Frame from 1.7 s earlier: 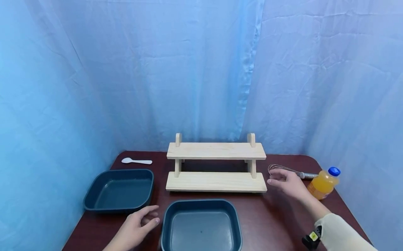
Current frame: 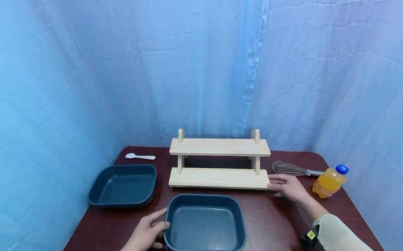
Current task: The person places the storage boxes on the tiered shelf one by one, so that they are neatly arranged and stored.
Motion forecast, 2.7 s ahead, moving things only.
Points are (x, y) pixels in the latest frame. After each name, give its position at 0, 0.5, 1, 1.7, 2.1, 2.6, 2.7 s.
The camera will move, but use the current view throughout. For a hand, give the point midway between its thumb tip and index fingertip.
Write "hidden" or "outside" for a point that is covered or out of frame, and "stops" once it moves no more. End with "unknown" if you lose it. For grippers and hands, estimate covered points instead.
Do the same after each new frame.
dark teal storage box: (205, 223) (211, 222) (215, 188) (221, 143) (223, 140) stops
left hand: (171, 215) (180, 209) (181, 178) (190, 138) (194, 132) (196, 134) (197, 134)

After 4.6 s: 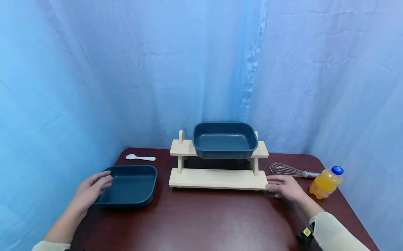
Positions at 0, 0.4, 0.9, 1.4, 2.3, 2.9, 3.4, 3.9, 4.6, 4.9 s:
dark teal storage box: (125, 186) (125, 186) (125, 186) (124, 186) (125, 191) (126, 193) (128, 196) (128, 197) (135, 189) (150, 185)
left hand: (116, 172) (97, 182) (95, 189) (95, 193) (98, 201) (99, 200) (98, 200) (98, 200) (104, 190) (121, 184)

